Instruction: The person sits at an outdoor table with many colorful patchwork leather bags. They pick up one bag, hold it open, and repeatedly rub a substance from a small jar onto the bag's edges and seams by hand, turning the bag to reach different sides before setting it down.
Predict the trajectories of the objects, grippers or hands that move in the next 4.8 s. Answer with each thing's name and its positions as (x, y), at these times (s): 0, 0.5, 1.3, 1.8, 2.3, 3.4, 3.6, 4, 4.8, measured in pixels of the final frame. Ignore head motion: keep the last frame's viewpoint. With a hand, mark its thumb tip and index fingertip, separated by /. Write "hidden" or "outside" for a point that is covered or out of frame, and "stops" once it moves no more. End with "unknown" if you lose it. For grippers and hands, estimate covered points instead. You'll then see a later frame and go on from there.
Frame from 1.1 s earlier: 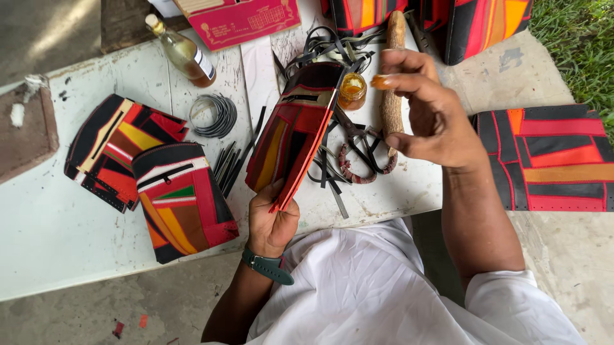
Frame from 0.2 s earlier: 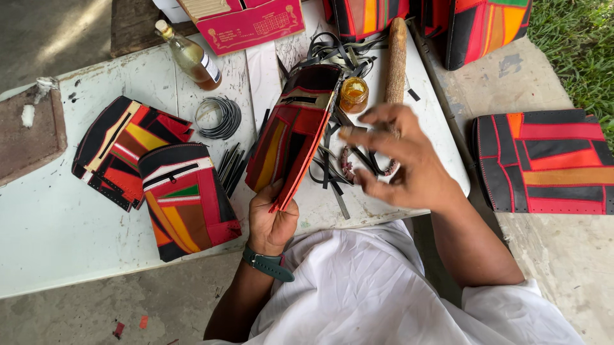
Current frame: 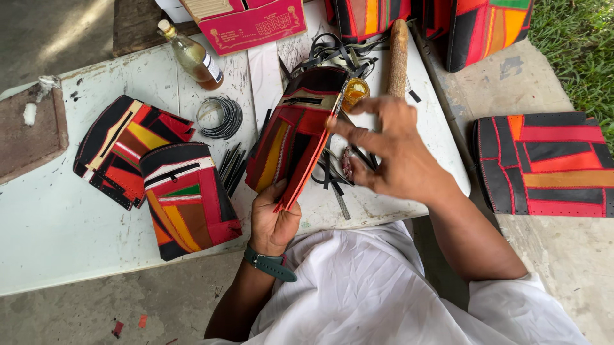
patchwork leather bag with cream zipper trim: (296, 134) (296, 136) (290, 129) (277, 122) (291, 118) (300, 112) (300, 111) (297, 105) (283, 110)
left hand: (277, 180)/(286, 172) (275, 181)/(284, 171) (280, 175)/(288, 159) (267, 174)/(274, 157) (278, 166)/(288, 154) (286, 161)/(297, 146) (283, 159)/(296, 145) (288, 152)/(298, 141) (281, 155)/(280, 141)
right hand: (358, 165)/(336, 128) (371, 142)/(340, 104) (354, 167)/(329, 134) (379, 119)/(362, 91) (381, 124)/(369, 100) (362, 155)/(331, 123) (349, 163)/(322, 137) (342, 221)/(311, 189) (341, 207)/(320, 172)

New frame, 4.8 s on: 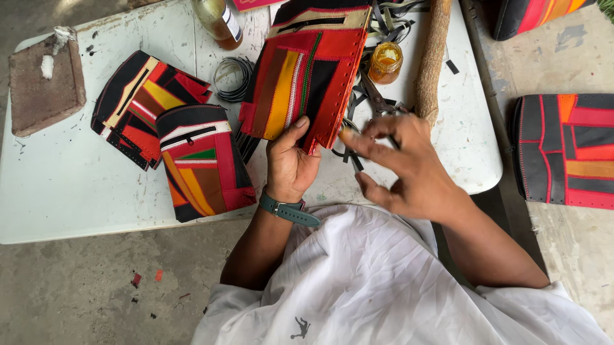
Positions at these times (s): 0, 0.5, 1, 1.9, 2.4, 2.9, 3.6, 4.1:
patchwork leather bag with cream zipper trim: (306, 72) (325, 78) (331, 83) (330, 100) (333, 91) (331, 87) (330, 81) (287, 105)
left hand: (301, 122)/(300, 106) (300, 132)/(313, 120) (300, 133)/(312, 126) (300, 145)/(304, 140) (302, 135)/(314, 126) (299, 135)/(310, 126) (305, 126)/(316, 123) (297, 140)/(291, 120)
right hand: (362, 181)/(345, 141) (374, 152)/(345, 115) (377, 142)/(356, 107) (425, 103)/(438, 45) (389, 147)/(374, 97) (404, 99)/(414, 40) (363, 177)/(332, 161) (473, 117)/(518, 76)

